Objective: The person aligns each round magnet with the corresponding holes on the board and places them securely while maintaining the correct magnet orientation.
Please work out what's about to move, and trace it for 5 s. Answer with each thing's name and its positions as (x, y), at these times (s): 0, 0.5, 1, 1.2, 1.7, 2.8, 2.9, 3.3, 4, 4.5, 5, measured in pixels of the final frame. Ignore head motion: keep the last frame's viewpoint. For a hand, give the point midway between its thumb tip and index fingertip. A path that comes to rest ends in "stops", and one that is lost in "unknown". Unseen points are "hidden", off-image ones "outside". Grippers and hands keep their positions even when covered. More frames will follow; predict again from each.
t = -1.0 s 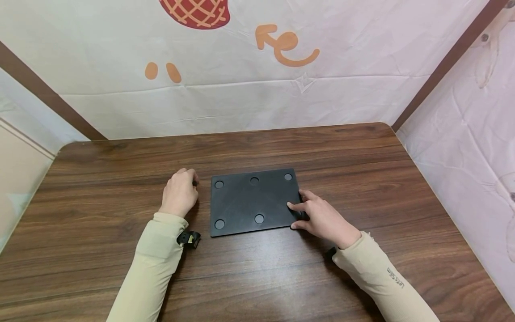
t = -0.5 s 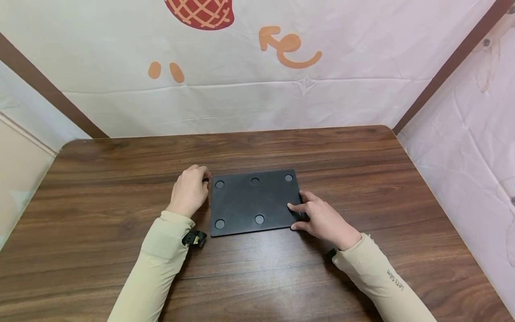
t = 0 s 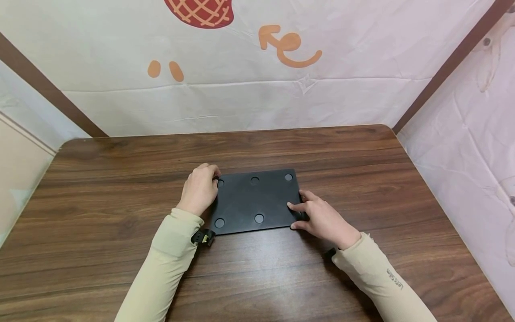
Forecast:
small round magnet: (216, 179) (229, 176) (239, 178) (242, 178) (247, 179) (256, 180) stops
left hand: (208, 178) (222, 176) (229, 176) (232, 176) (238, 176) (245, 177) (245, 177) (244, 178) (243, 183) (234, 192) unknown

